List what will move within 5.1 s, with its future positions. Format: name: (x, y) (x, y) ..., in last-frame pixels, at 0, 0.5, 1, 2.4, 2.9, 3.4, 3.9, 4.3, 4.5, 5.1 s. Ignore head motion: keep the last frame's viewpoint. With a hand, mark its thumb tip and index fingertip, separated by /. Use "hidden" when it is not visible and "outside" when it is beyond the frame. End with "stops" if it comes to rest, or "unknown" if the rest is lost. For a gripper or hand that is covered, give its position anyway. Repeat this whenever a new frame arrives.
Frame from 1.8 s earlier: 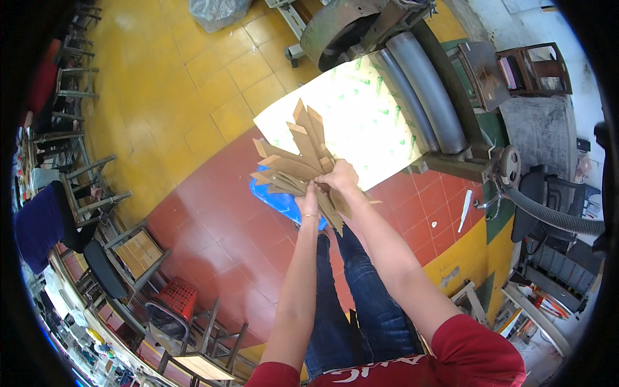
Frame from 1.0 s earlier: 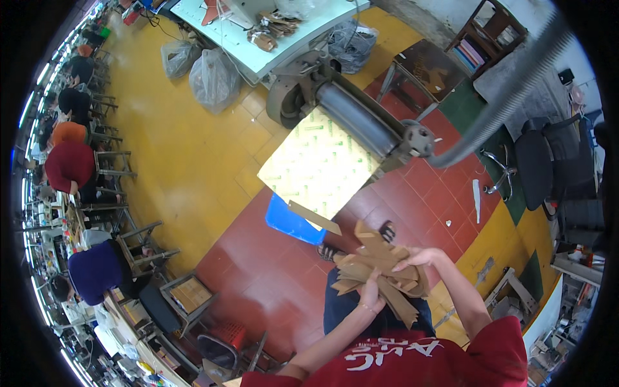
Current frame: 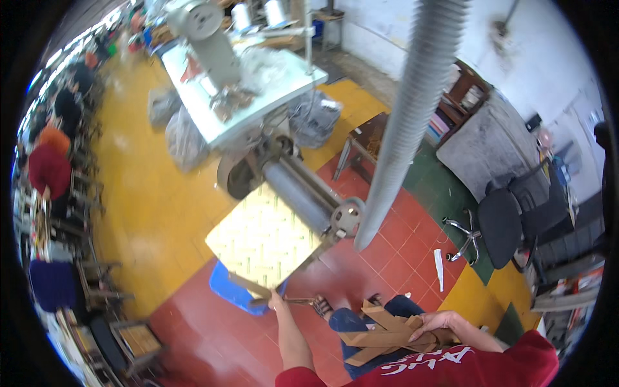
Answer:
stack of brown leather strips: (276, 299) (312, 347) (388, 325) (439, 164) (388, 160) (387, 163) (369, 151) (381, 150) (390, 153) (400, 154)
loose bunch of brown leather strips: (395, 332) (416, 267) (420, 232) (390, 149) (380, 136) (379, 140) (386, 128) (385, 126) (382, 134) (385, 133)
left hand: (270, 286)/(276, 291) (307, 332)/(313, 335) (389, 317)/(394, 318) (421, 145)/(417, 152) (399, 150)/(398, 159) (394, 151)/(392, 157) (377, 141)/(369, 148) (380, 140)/(377, 144) (387, 145)/(381, 150) (398, 154)/(386, 152)
right hand: (412, 339)/(406, 331) (434, 267)/(424, 266) (437, 223)/(423, 223) (389, 130)/(384, 139) (370, 131)/(361, 140) (365, 124)/(353, 128) (373, 119)/(369, 118) (374, 109)/(367, 115) (388, 111)/(385, 114) (381, 119)/(373, 124)

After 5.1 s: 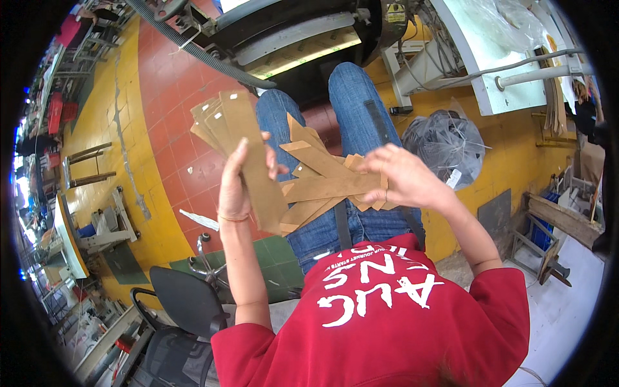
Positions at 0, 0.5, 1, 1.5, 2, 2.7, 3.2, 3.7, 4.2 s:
stack of brown leather strips: (247, 155) (346, 133) (318, 142) (241, 140) (330, 156) (270, 136) (309, 161) (278, 165) (309, 164)
loose bunch of brown leather strips: (334, 181) (341, 184) (355, 187) (338, 181) (377, 185) (333, 183) (357, 190) (356, 175) hidden
left hand: (242, 141)/(270, 133) (364, 146)/(354, 147) (328, 175)/(336, 155) (238, 125)/(257, 113) (324, 189)/(364, 165) (294, 139)/(298, 128) (321, 203)/(330, 172) (288, 166)/(304, 156) (317, 169)/(327, 156)
right hand: (368, 190)/(365, 168) (387, 191)/(374, 182) (352, 136)/(360, 112) (376, 205)/(367, 188) (364, 148)/(346, 134) (363, 189)/(348, 176) (337, 161)/(340, 125) (388, 182)/(398, 164) (346, 217)/(331, 179)

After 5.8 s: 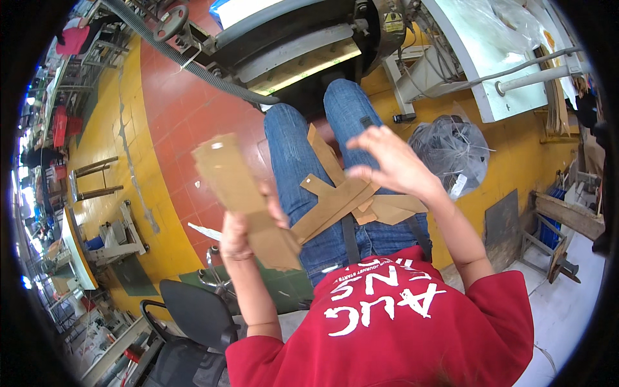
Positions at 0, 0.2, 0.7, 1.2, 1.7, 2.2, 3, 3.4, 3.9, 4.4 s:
stack of brown leather strips: (244, 198) (236, 194) (283, 178) (269, 183) (308, 175) (278, 183) (219, 208) (288, 184) (295, 192) (302, 169)
loose bunch of brown leather strips: (353, 196) (343, 201) (339, 212) (349, 202) (370, 207) (355, 199) (351, 192) (359, 202) (361, 213) (361, 213)
left hand: (250, 221)/(272, 185) (243, 200)/(257, 185) (312, 228)/(307, 170) (286, 195)/(293, 181) (332, 205)/(333, 178) (299, 199)/(298, 176) (243, 231)/(242, 196) (304, 222)/(308, 185) (300, 242)/(323, 195) (317, 217)/(321, 163)
right hand: (355, 177)/(356, 148) (358, 204)/(350, 178) (327, 198)/(321, 179) (375, 198)/(364, 181) (350, 177)/(334, 162) (346, 187)/(352, 176) (387, 186)/(388, 169) (406, 227)/(388, 219) (353, 174)/(356, 139) (345, 188)/(345, 179)

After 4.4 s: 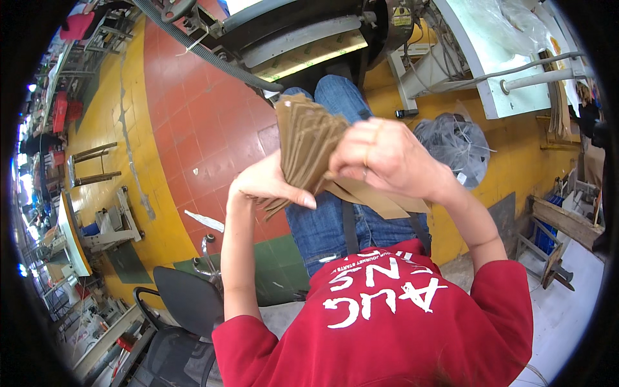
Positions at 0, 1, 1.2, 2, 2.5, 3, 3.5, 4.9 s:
stack of brown leather strips: (306, 153) (267, 173) (281, 176) (278, 176) (346, 195) (327, 171) (320, 162) (337, 163)
rubber-banded bundle of brown strips: (558, 102) (558, 102) (558, 102) (558, 102) (558, 102) (558, 102) (550, 94) (367, 152)
left hand: (318, 203)/(324, 149) (274, 200)/(281, 151) (282, 193)/(295, 153) (300, 209)/(303, 151) (332, 211)/(367, 178) (308, 163)/(331, 141) (320, 154)/(329, 133) (350, 141)/(342, 131)
right hand: (348, 174)/(349, 164) (273, 176)/(279, 161) (281, 158)/(287, 129) (319, 175)/(322, 164) (329, 174)/(314, 109) (496, 113)/(490, 90) (549, 90)/(560, 85) (359, 202)/(378, 130)

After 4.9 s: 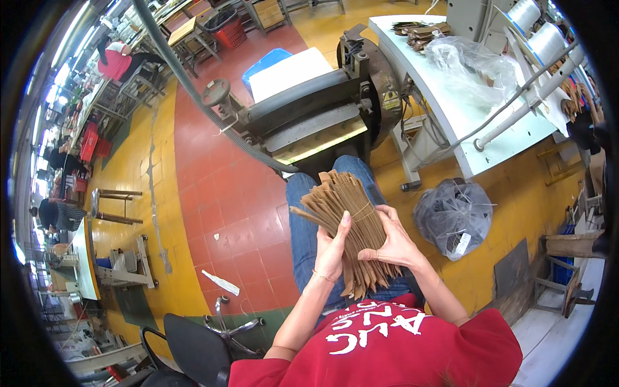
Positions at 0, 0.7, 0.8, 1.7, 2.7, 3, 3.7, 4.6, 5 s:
stack of brown leather strips: (339, 232) (329, 235) (321, 237) (334, 262) (304, 257) (313, 256) (322, 245) (320, 250) (357, 251)
rubber-banded bundle of brown strips: (364, 223) (354, 222) (345, 222) (367, 257) (333, 245) (346, 233) (348, 227) (346, 244) (387, 253)
left hand: (347, 214)/(343, 206) (328, 234)/(345, 217) (310, 235)/(337, 211) (315, 245)/(350, 242) (284, 260)/(317, 216) (295, 254)/(311, 228) (311, 245)/(337, 216) (296, 244)/(345, 221) (325, 240)/(371, 233)
right hand: (357, 263)/(373, 204) (340, 268)/(366, 204) (344, 276)/(361, 206) (402, 222)/(384, 199) (330, 262)/(343, 213) (342, 244)/(352, 206) (340, 242)/(358, 201) (359, 219)/(352, 202) (367, 246)/(305, 208)

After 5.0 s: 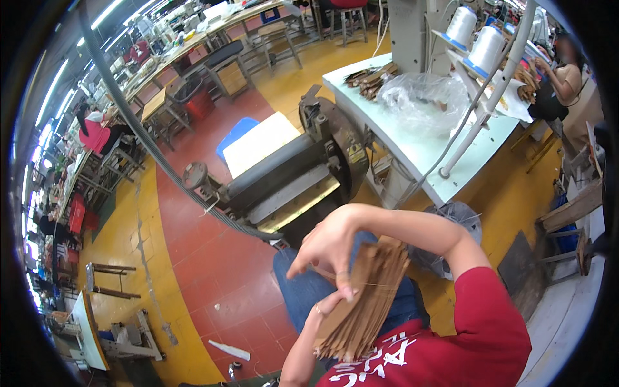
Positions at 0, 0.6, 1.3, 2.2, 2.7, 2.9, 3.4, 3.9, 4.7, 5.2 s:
stack of brown leather strips: (350, 300) (320, 289) (356, 307) (323, 311) (347, 313) (361, 306) (358, 318) (359, 306) (367, 288) (439, 247)
rubber-banded bundle of brown strips: (379, 295) (345, 275) (376, 300) (348, 301) (375, 304) (378, 314) (366, 329) (370, 316) (376, 292) (454, 237)
left hand: (319, 297)/(362, 280) (308, 311)/(325, 273) (365, 319)/(370, 285) (308, 306)/(340, 278) (324, 310)/(353, 291) (367, 308)/(381, 288) (379, 294)/(392, 265) (369, 282)/(373, 260) (365, 266)/(347, 253) (415, 322)/(414, 269)
right hand: (356, 295)/(295, 272) (373, 248)/(333, 246) (409, 295)/(356, 281) (396, 283)/(377, 252) (400, 294)/(360, 265) (408, 293)/(365, 259) (413, 305)/(358, 291) (367, 277)/(359, 262) (392, 269)/(373, 261) (463, 243)/(434, 234)

